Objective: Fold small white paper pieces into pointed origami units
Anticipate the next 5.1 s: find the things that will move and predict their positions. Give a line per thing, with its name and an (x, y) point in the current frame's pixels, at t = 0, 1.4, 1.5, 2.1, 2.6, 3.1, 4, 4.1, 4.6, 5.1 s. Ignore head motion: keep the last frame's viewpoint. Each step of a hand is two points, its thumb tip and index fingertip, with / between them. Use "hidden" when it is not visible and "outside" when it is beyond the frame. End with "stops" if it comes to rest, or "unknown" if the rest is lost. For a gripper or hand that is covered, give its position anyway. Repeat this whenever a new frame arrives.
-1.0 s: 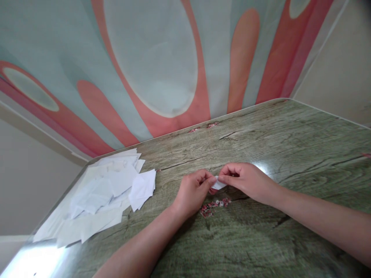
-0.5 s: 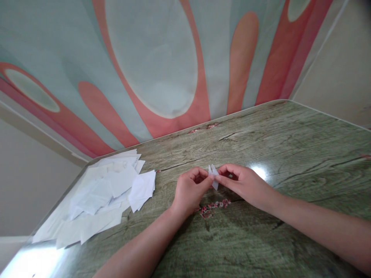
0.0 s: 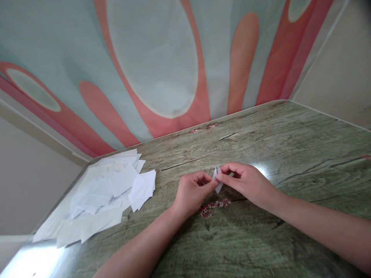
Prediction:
small folded white origami paper: (218, 180) (216, 176) (215, 176) (216, 178) (213, 178) (214, 180) (213, 188) (211, 188) stops
left hand: (220, 181)/(216, 188) (219, 179)/(216, 179) (218, 178)/(213, 181) (221, 181)/(217, 187) (220, 180)/(216, 185) (218, 179)/(217, 181) (209, 183)/(210, 185) (207, 182)/(209, 185) (207, 186)/(214, 186) (206, 187)/(206, 184)
right hand: (218, 176)/(219, 181) (219, 177)/(219, 181) (220, 176)/(218, 175) (219, 173)/(218, 178) (219, 176)/(219, 178) (221, 176)/(220, 179) (218, 188)/(221, 195) (220, 184)/(218, 188) (221, 188)/(220, 190) (219, 190)/(213, 193)

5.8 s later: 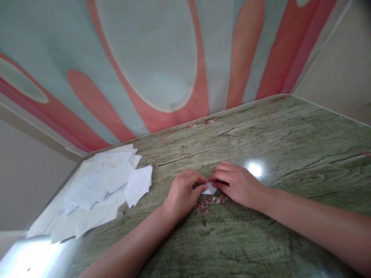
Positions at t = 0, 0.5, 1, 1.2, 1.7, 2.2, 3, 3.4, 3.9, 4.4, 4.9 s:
small folded white origami paper: (210, 188) (211, 188) (211, 186) (212, 185) (213, 185) (213, 185) (208, 193) (204, 192) (207, 191) (203, 194) (210, 193)
left hand: (206, 186)/(208, 186) (206, 191)/(208, 192) (208, 192)/(207, 194) (210, 193)/(209, 193) (207, 193)/(209, 193) (207, 189)/(208, 190) (209, 188)/(209, 188) (211, 184)/(211, 183) (207, 186)/(210, 185) (207, 187)/(207, 184) (210, 205)/(207, 208)
right hand: (215, 183)/(210, 184) (216, 184)/(214, 191) (217, 186)/(215, 190) (222, 181)/(218, 185) (225, 183)/(218, 185) (224, 178)/(223, 182) (218, 179)/(216, 182) (217, 191)/(205, 188) (215, 193)/(211, 193) (216, 194)/(210, 196) (216, 195)/(219, 198)

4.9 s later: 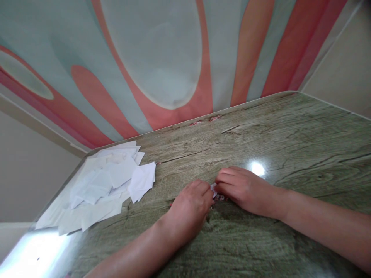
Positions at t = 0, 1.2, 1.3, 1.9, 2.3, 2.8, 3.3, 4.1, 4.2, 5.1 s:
small folded white origami paper: (213, 190) (210, 187) (211, 187) (209, 188) (212, 187) (214, 184) (212, 187) (209, 176) stops
left hand: (213, 202)/(211, 204) (211, 190)/(212, 197) (211, 190)/(212, 197) (210, 190)/(210, 189) (212, 191)/(210, 198) (214, 191)/(210, 195) (213, 192)/(212, 183) (219, 188)/(215, 180) (216, 183)/(214, 181) (216, 181)/(215, 184)
right hand: (220, 192)/(222, 195) (216, 186)/(219, 190) (216, 186)/(219, 190) (216, 188)/(219, 189) (218, 185)/(218, 184) (220, 184)/(214, 184) (219, 183)/(217, 185) (220, 175)/(217, 171) (219, 176)/(216, 172) (218, 179)/(218, 182)

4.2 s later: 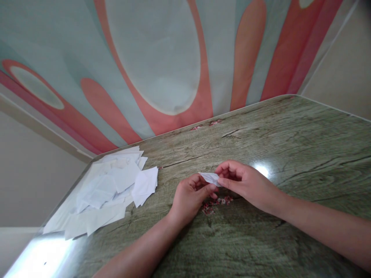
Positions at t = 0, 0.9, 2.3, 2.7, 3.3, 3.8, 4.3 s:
small folded white origami paper: (211, 178) (212, 179) (212, 179) (219, 183) (218, 180) (220, 193) (215, 182)
left hand: (217, 186)/(215, 185) (217, 185)/(216, 188) (214, 185)/(210, 181) (216, 187)/(215, 189) (213, 188)/(218, 186) (210, 197)/(221, 192) (214, 187)/(213, 185)
right hand: (220, 180)/(217, 176) (218, 183)/(218, 186) (217, 183)/(219, 183) (216, 187)/(218, 186) (218, 184)/(218, 186) (223, 189)/(222, 194) (215, 187)/(219, 190)

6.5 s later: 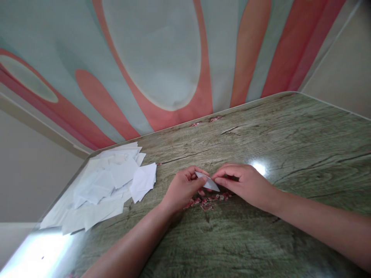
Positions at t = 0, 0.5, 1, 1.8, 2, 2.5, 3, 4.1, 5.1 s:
small folded white origami paper: (208, 182) (210, 193) (211, 184) (209, 185) (209, 185) (209, 185) (207, 185) (212, 186) (213, 185)
left hand: (209, 178)/(210, 177) (213, 189)/(218, 186) (208, 192)/(212, 195) (208, 190)/(208, 193) (207, 188)/(207, 192) (207, 187)/(205, 191) (208, 187)/(208, 180) (213, 191)/(214, 191) (212, 187)/(211, 189)
right hand: (218, 179)/(213, 182) (219, 187)/(216, 190) (217, 188)/(218, 191) (214, 187)/(218, 190) (214, 185)/(218, 189) (216, 184)/(218, 189) (219, 192)/(214, 193) (218, 189)/(219, 192) (220, 184)/(221, 189)

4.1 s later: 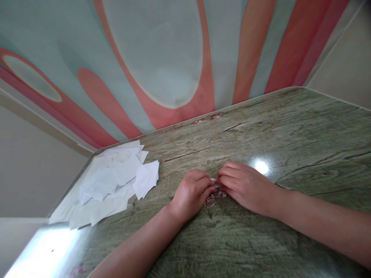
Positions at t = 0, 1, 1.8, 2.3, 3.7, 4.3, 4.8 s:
right hand: (221, 186)/(221, 189) (223, 181)/(224, 186) (223, 181)/(225, 185) (221, 180)/(226, 186) (225, 180)/(224, 184) (228, 186)/(222, 184) (223, 176)/(222, 181)

